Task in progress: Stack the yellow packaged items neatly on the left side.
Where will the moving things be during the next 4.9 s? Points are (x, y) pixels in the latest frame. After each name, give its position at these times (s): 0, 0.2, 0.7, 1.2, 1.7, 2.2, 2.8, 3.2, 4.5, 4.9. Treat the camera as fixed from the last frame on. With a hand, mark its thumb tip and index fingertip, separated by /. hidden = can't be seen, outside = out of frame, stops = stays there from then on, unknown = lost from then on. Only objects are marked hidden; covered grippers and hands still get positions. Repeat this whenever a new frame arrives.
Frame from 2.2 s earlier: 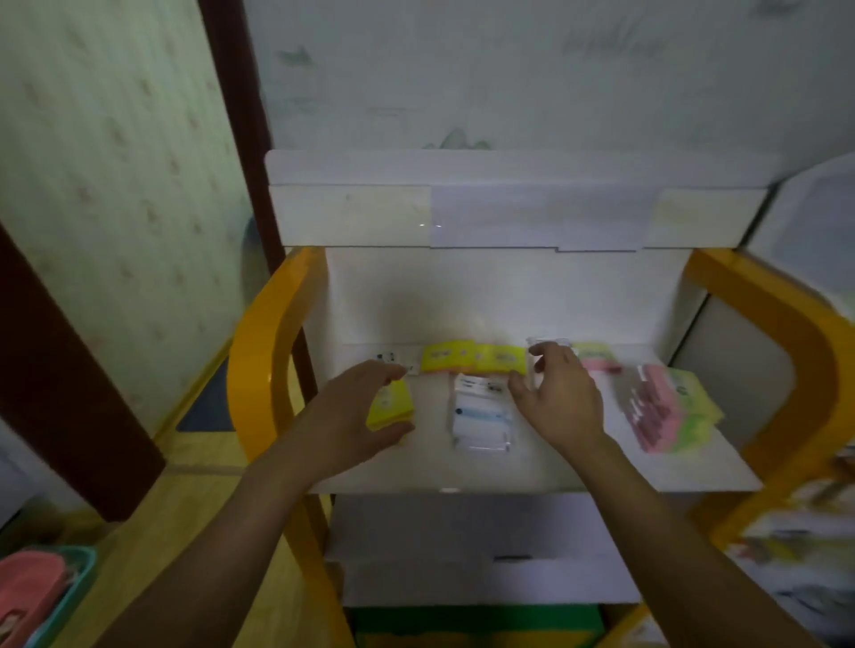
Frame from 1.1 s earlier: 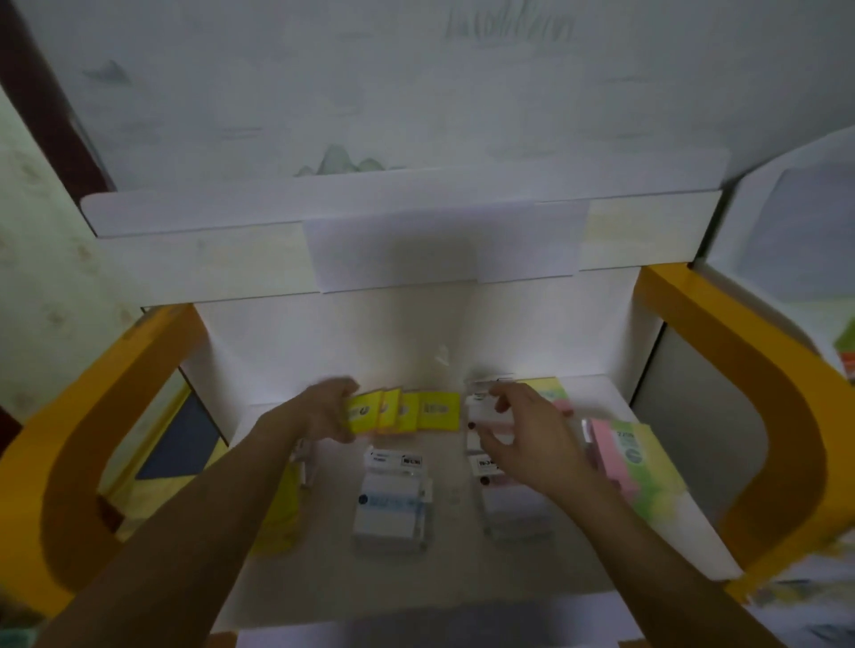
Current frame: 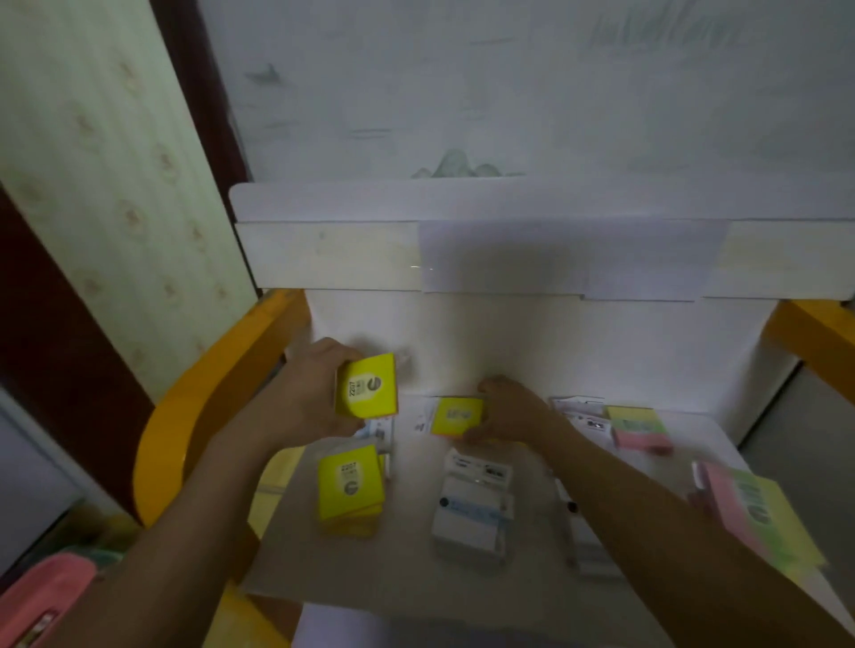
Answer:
yellow sticky note pack: (369, 386) (349, 402) (379, 391) (432, 385) (419, 430) (353, 446) (351, 471) (342, 484) hidden hidden
yellow sticky note pack: (457, 417) (453, 414) (481, 393) (550, 394) (567, 441) (526, 448) (517, 468) (482, 449) (343, 473) (343, 473)
left hand: (361, 425)/(365, 356) (346, 444)/(344, 370) (374, 436)/(370, 365) (421, 428)/(424, 354) (414, 489)/(411, 402) (334, 462)/(369, 422) (311, 497)/(374, 443) (301, 503)/(308, 463) (276, 493)/(278, 445) (380, 447)/(385, 413)
right hand: (461, 442)/(483, 403) (453, 444)/(481, 426) (482, 431)/(495, 380) (548, 443)/(580, 379) (575, 506)/(609, 438) (529, 514)/(562, 445) (516, 536)/(551, 457) (472, 511)/(515, 451) (408, 467)/(469, 415) (512, 492)/(561, 438)

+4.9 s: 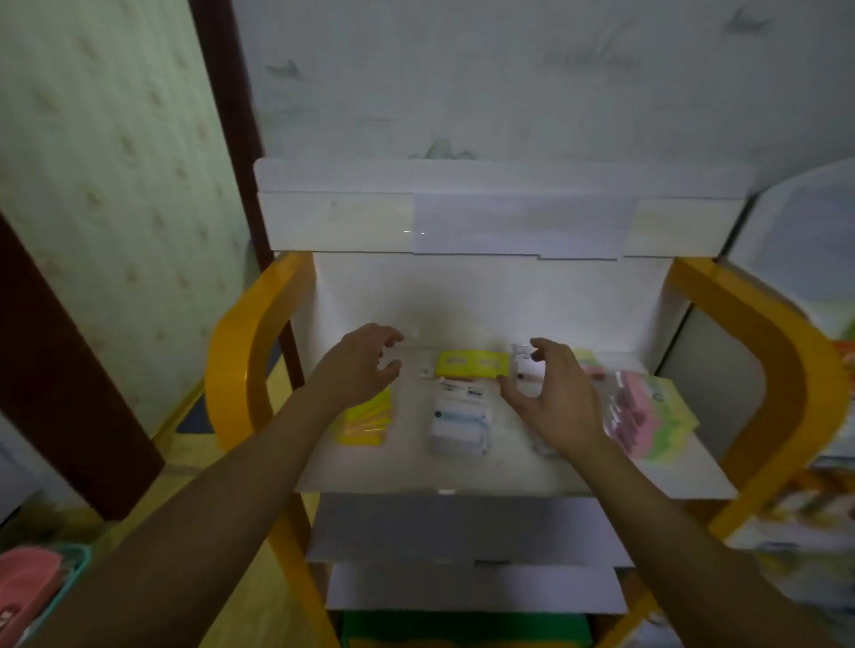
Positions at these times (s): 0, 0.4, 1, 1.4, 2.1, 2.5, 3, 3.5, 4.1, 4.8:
yellow sticky note pack: (456, 363) (456, 363) (463, 364) (463, 307) (405, 317) (389, 330) (440, 336) (418, 358) (369, 387) (370, 384)
yellow sticky note pack: (490, 365) (490, 365) (490, 365) (490, 365) (485, 363) (478, 358) (515, 338) (528, 357) (500, 376) (500, 390)
left hand: (399, 361)/(400, 338) (450, 358)/(439, 340) (487, 369)/(469, 348) (468, 328)/(448, 312) (406, 345)/(400, 295) (396, 357)/(385, 310) (437, 366)/(441, 315) (421, 393)/(410, 337) (376, 410)/(349, 380) (374, 409)/(355, 345)
right hand: (501, 379)/(533, 343) (536, 405)/(557, 377) (561, 373)/(576, 346) (541, 341)/(560, 312) (490, 381)/(500, 363) (474, 377)/(498, 341) (507, 363)/(539, 341) (525, 386)/(554, 355) (489, 405)/(526, 372) (492, 419)/(529, 386)

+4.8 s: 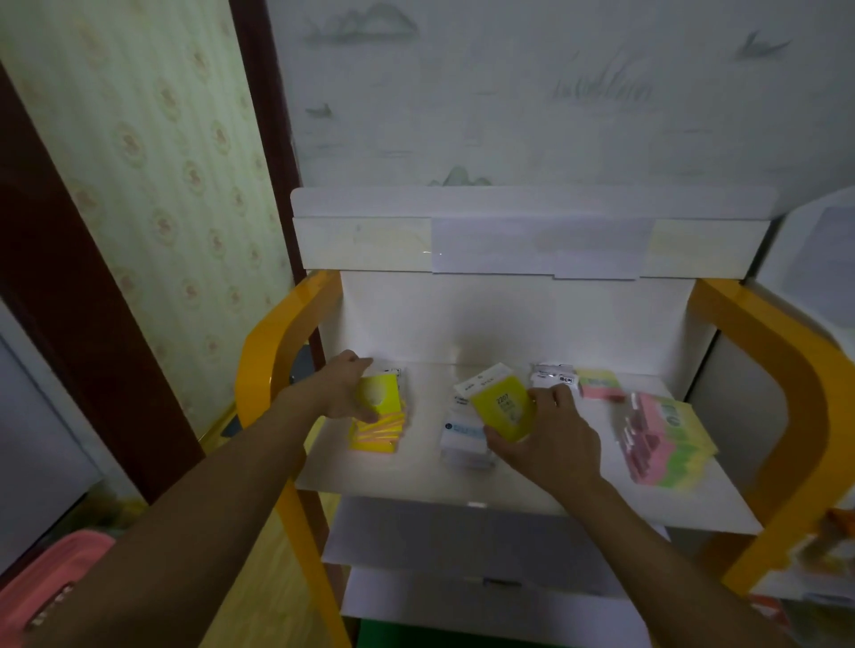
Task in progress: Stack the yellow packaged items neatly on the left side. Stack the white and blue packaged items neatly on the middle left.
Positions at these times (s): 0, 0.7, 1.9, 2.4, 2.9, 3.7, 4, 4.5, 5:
yellow sticky note pack: (501, 404) (367, 383) (373, 395) stops
white and blue note pack: (390, 377) (390, 377) (390, 377) (390, 377) (389, 373) (421, 282) (456, 283) (502, 329) (472, 355)
left hand: (380, 418)/(367, 357) (325, 435)/(316, 392) (377, 348)/(372, 326) (363, 370)/(376, 362) (374, 366)/(375, 373) (416, 310)/(411, 265) (454, 316)/(440, 274) (523, 355)/(477, 339) (491, 380)/(445, 361)
right hand: (488, 431)/(529, 401) (346, 398)/(394, 380) (476, 356)/(501, 328) (485, 342)/(506, 317) (496, 349)/(518, 325) (536, 326)/(553, 304) (585, 342)/(600, 321) (600, 382)/(605, 361) (547, 409)/(564, 390)

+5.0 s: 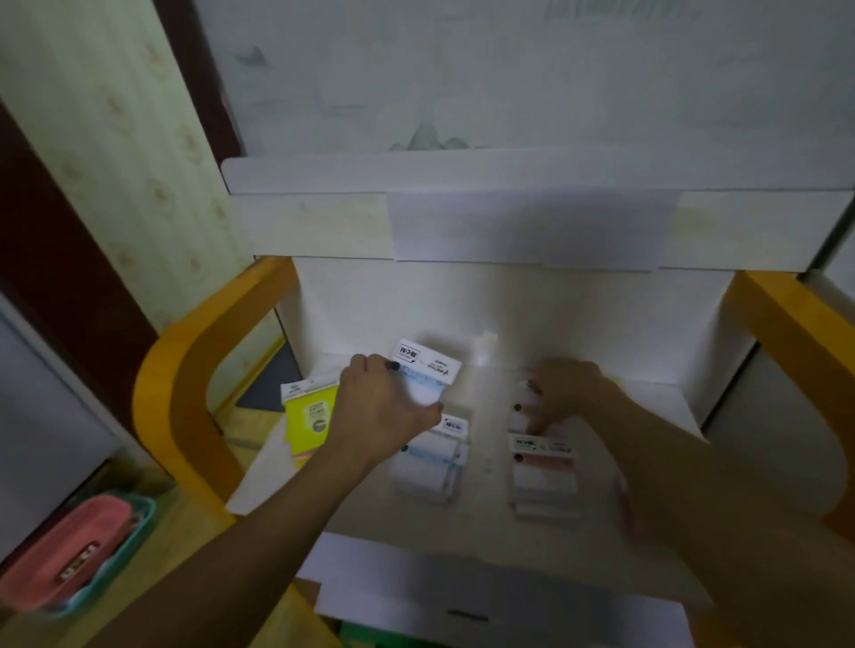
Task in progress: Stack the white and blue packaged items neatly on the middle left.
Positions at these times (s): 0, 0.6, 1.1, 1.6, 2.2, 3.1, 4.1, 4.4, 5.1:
white and blue note pack: (421, 373) (438, 350) (431, 432) (437, 435) (428, 450) stops
white and pink note pack: (532, 398) (556, 340) (545, 389) (539, 401) (534, 453) (539, 465) stops
white and pink note pack: hidden (541, 386) (541, 386) (541, 386) (541, 386) (541, 386) (549, 392) (535, 363) (477, 404)
pink, green and yellow note pack: (594, 393) (594, 393) (594, 393) (594, 393) (594, 393) (594, 393) (599, 396) (612, 369) (686, 415)
left hand: (439, 407)/(392, 376) (462, 379)/(407, 351) (463, 454)/(399, 441) (454, 438)/(396, 416) (460, 423)/(424, 388) (525, 388)/(519, 345) (542, 411)/(526, 378) (529, 389)/(508, 365) (468, 453)/(453, 388)
right hand: (522, 433)/(548, 408) (547, 381)/(572, 337) (549, 434)/(546, 370) (546, 447)/(539, 378) (534, 487)/(535, 410) (643, 404)/(641, 350) (612, 419)/(620, 395) (631, 399)/(630, 361) (717, 469)/(715, 413)

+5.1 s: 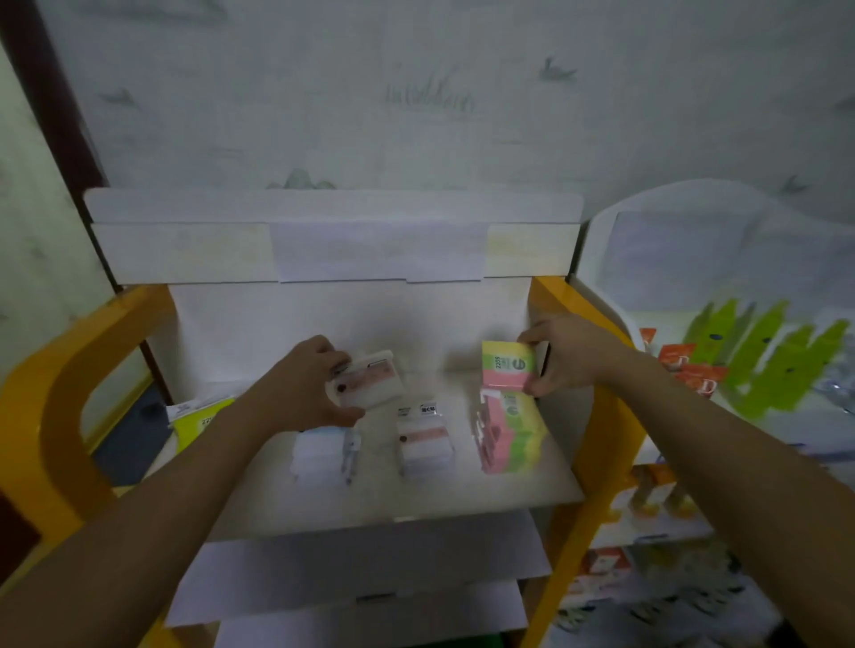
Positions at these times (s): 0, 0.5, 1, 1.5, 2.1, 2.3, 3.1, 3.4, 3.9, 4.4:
stack of yellow sticky note packs: (216, 461) (216, 461) (216, 461) (216, 461) (216, 461) (216, 461) (216, 461) (216, 461) (199, 452) (194, 450)
white and pink note pack: (367, 381) (368, 392) (429, 429) stops
pink, green and yellow note pack: (508, 363) (517, 375) (558, 358) (526, 373) (508, 409) (515, 410) stops
left hand: (364, 415)/(346, 374) (364, 428)/(348, 392) (427, 454)/(405, 429) (421, 406)/(415, 370) (393, 421)/(385, 385) (399, 411)/(388, 377) (260, 419)/(253, 391) (178, 418)/(173, 396) (183, 415)/(199, 433) (181, 395)/(205, 445)
right hand: (525, 389)/(524, 361) (535, 402)/(535, 376) (581, 386)/(568, 332) (546, 399)/(540, 370) (524, 427)/(526, 370) (513, 400)/(527, 340) (354, 416)/(360, 367) (261, 425)/(282, 385) (212, 423)/(225, 428) (203, 426)/(221, 446)

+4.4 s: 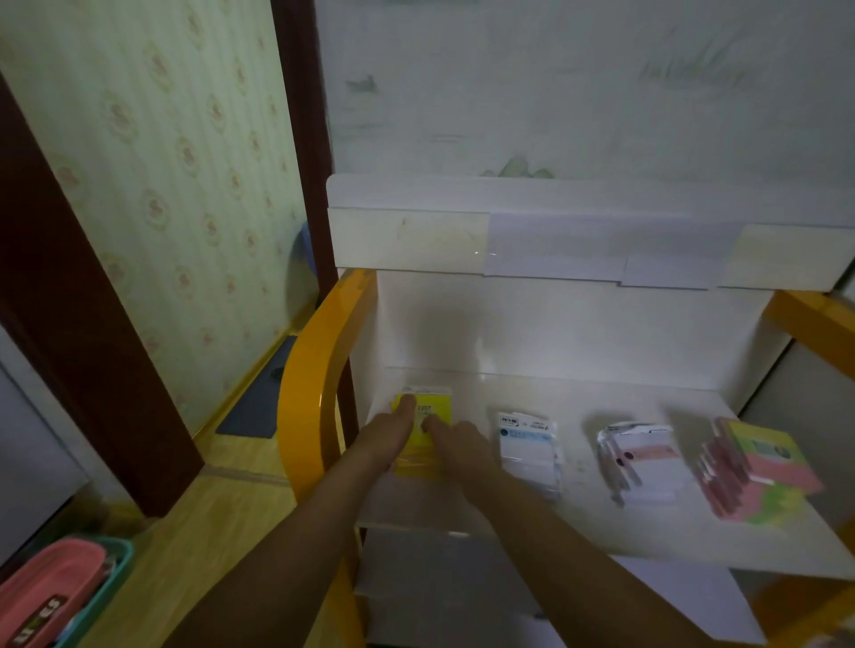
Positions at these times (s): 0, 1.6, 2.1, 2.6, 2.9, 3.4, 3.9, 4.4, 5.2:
yellow sticky note pack: (425, 413) (435, 434) (439, 466) (437, 468) (431, 448) (429, 409) (425, 398) (423, 397) (411, 395)
stack of yellow sticky note packs: (421, 441) (434, 420) (437, 429) (435, 433) (431, 430) (430, 432) (421, 423) (420, 421) (410, 411)
left hand: (413, 385)/(417, 434) (441, 417)/(437, 401) (442, 466)/(420, 396) (442, 477)/(424, 402) (429, 445)/(430, 409) (424, 391)/(416, 433) (427, 378)/(424, 411) (419, 383)/(423, 412) (492, 354)/(491, 376)
right hand: (427, 418)/(433, 438) (428, 437)/(438, 403) unknown

